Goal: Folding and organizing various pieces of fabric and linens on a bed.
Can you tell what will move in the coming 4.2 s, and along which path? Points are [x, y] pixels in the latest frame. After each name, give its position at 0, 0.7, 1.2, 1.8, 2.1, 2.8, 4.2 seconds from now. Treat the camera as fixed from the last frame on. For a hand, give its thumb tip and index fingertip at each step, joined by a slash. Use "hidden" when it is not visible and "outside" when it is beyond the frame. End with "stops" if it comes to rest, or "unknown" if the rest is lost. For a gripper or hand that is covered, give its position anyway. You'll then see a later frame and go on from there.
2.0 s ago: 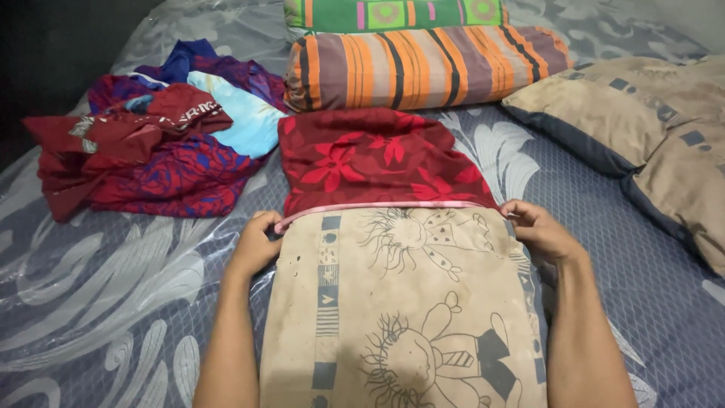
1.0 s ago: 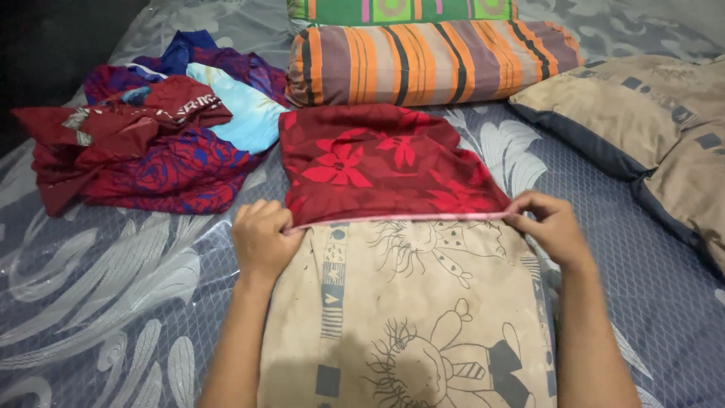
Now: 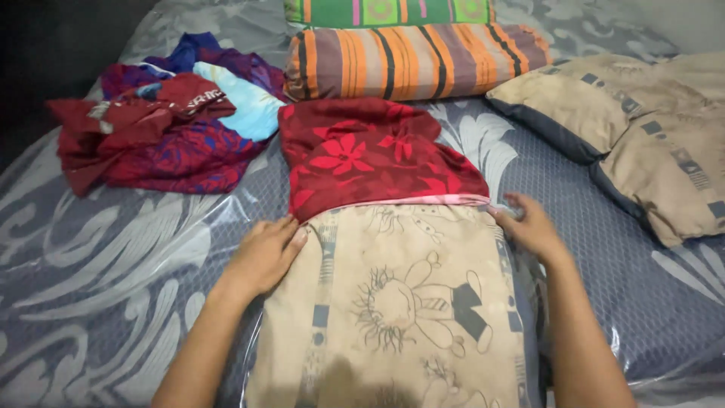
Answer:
red floral pillowcase: [376, 156] [383, 141] [364, 146] [337, 143] [304, 140] [333, 117] [373, 145]
beige cartoon pillow with grey back: [391, 300] [423, 308] [427, 343] [388, 309] [342, 304] [378, 305] [372, 289]
left hand: [307, 234]/[302, 227] [383, 218]/[360, 185] [444, 120]/[425, 94] [253, 205]/[236, 182] [183, 202]/[170, 193] [265, 155]/[251, 137] [313, 207]/[315, 189]
right hand: [491, 209]/[501, 191] [517, 166]/[530, 168] [417, 212]/[442, 180] [425, 242]/[418, 231] [369, 248]/[364, 238] [439, 225]/[433, 224] [382, 162]/[380, 151]

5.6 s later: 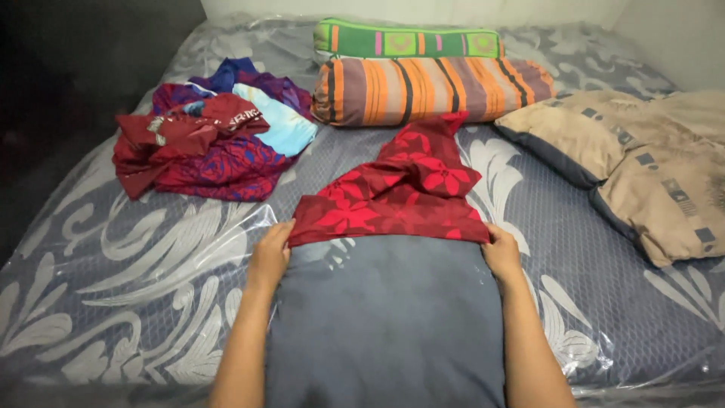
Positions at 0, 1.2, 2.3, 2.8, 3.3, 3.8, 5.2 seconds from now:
red floral pillowcase: [399, 198] [406, 191] [399, 186] [406, 199] [409, 198] [412, 206] [414, 226]
beige cartoon pillow with grey back: [385, 317] [397, 317] [396, 317] [390, 324] [397, 331] [394, 336] [404, 348]
left hand: [287, 240]/[294, 220] [308, 239]/[306, 245] [332, 232]/[322, 238] [332, 243]/[321, 245] [306, 266]/[319, 244] [319, 262]/[320, 258] [315, 296]/[313, 278]
right hand: [479, 235]/[476, 223] [484, 213]/[484, 211] [467, 217]/[463, 211] [490, 230]/[495, 226] [489, 254]/[490, 236] [489, 251]/[492, 252] [500, 268]/[507, 256]

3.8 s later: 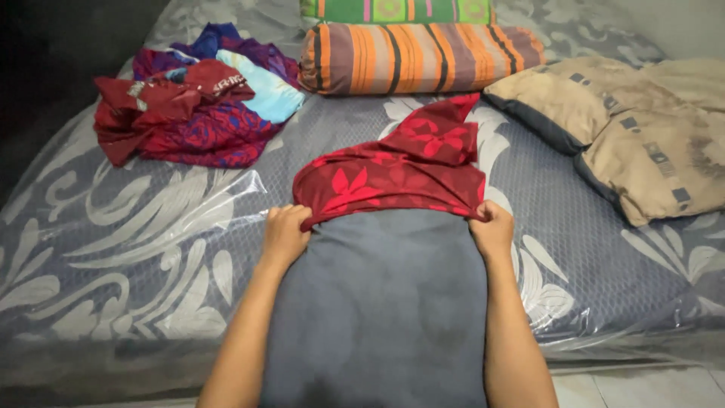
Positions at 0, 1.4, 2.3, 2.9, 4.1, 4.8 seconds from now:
red floral pillowcase: [399, 172] [399, 191] [402, 182] [410, 162] [425, 158] [390, 132]
beige cartoon pillow with grey back: [383, 300] [394, 308] [417, 314] [423, 293] [373, 267] [374, 245]
left hand: [307, 229]/[307, 224] [303, 259]/[300, 242] [488, 198]/[445, 187] [470, 136]/[437, 159] [319, 157]/[307, 144] [336, 126]/[327, 106]
right hand: [475, 216]/[477, 217] [485, 230]/[491, 219] [438, 242]/[452, 210] [512, 321]/[477, 286] [391, 201]/[389, 181] [407, 112]/[412, 88]

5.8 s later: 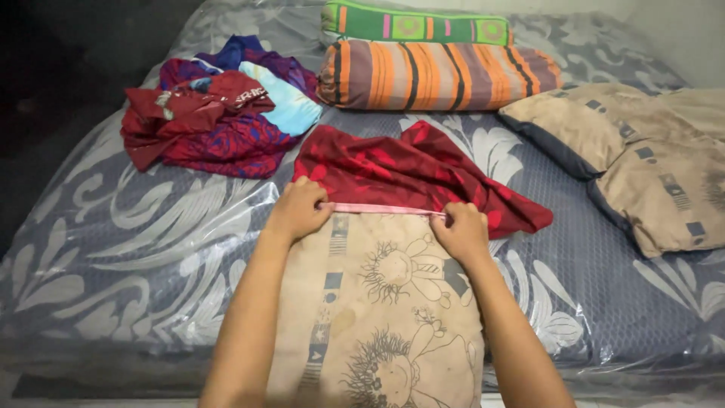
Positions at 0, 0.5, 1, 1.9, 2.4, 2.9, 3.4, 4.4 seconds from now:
red floral pillowcase: [397, 173] [402, 183] [387, 178] [415, 161] [412, 165] [412, 170] [416, 171] [419, 179]
beige cartoon pillow with grey back: [383, 297] [383, 297] [383, 297] [426, 319] [418, 304] [420, 304] [428, 304] [429, 326]
left hand: [334, 209]/[323, 207] [321, 212]/[309, 213] [314, 214]/[301, 209] [346, 195]/[338, 191] [327, 217]/[327, 214] [323, 216]/[317, 212] [316, 210]/[310, 208] [328, 217]/[315, 214]
right hand: [432, 221]/[443, 224] [459, 214]/[470, 214] [457, 122]/[466, 101] [502, 186]/[506, 185] [492, 210]/[496, 205] [504, 220]/[502, 213] [500, 215]/[499, 213] [514, 218]/[515, 211]

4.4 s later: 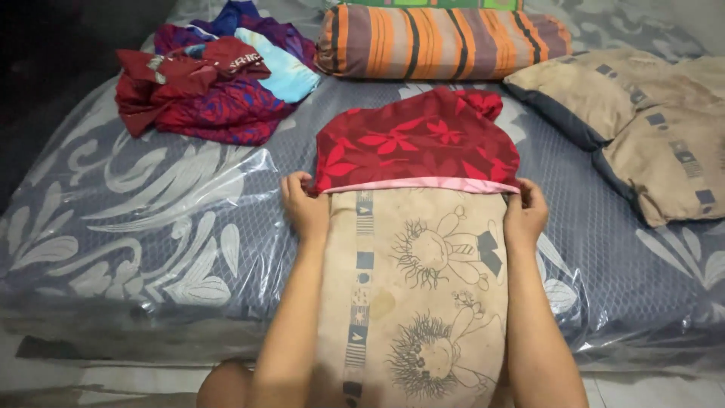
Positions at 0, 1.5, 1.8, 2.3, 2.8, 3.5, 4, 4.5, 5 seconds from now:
red floral pillowcase: [417, 144] [413, 123] [407, 123] [417, 124] [410, 123] [411, 124] [412, 129] [409, 129] [406, 144]
beige cartoon pillow with grey back: [413, 278] [404, 254] [404, 250] [406, 254] [403, 252] [407, 252] [405, 256] stops
left hand: [324, 183]/[310, 179] [352, 165]/[348, 159] [352, 166]/[347, 166] [324, 173]/[327, 164] [311, 158]/[311, 153] [316, 165]/[322, 169] [326, 180]/[317, 190] [347, 178]/[341, 171] [373, 196]/[345, 214]
right hand: [514, 186]/[516, 178] [473, 163]/[475, 158] [476, 171]/[475, 181] [493, 178]/[493, 165] [492, 173]/[493, 170] [492, 171]/[493, 167] [497, 167]/[496, 167] [486, 178]/[488, 180] [494, 175]/[492, 200]

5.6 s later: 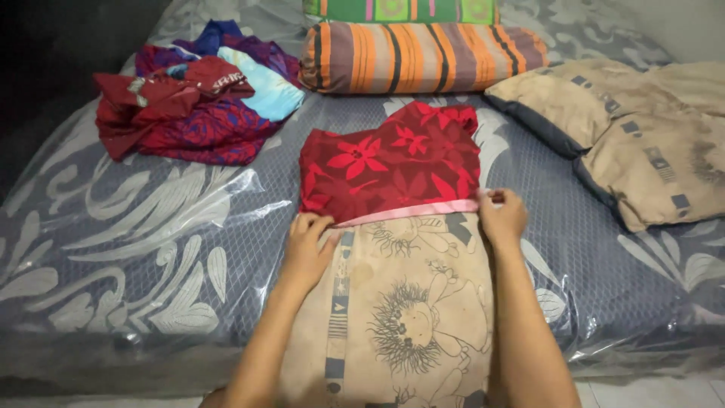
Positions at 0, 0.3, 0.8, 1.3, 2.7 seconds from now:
red floral pillowcase: [393, 167] [394, 163] [559, 8] [422, 133] [404, 82]
beige cartoon pillow with grey back: [397, 292] [403, 298] [574, 231] [383, 280] [413, 203]
left hand: [340, 232]/[334, 221] [346, 232]/[326, 208] [423, 207]/[427, 188] [297, 139]/[297, 140] [379, 123]/[375, 124]
right hand: [487, 194]/[491, 199] [472, 195]/[474, 200] [482, 33]/[495, 31] [325, 87]/[342, 63] [459, 136]/[476, 134]

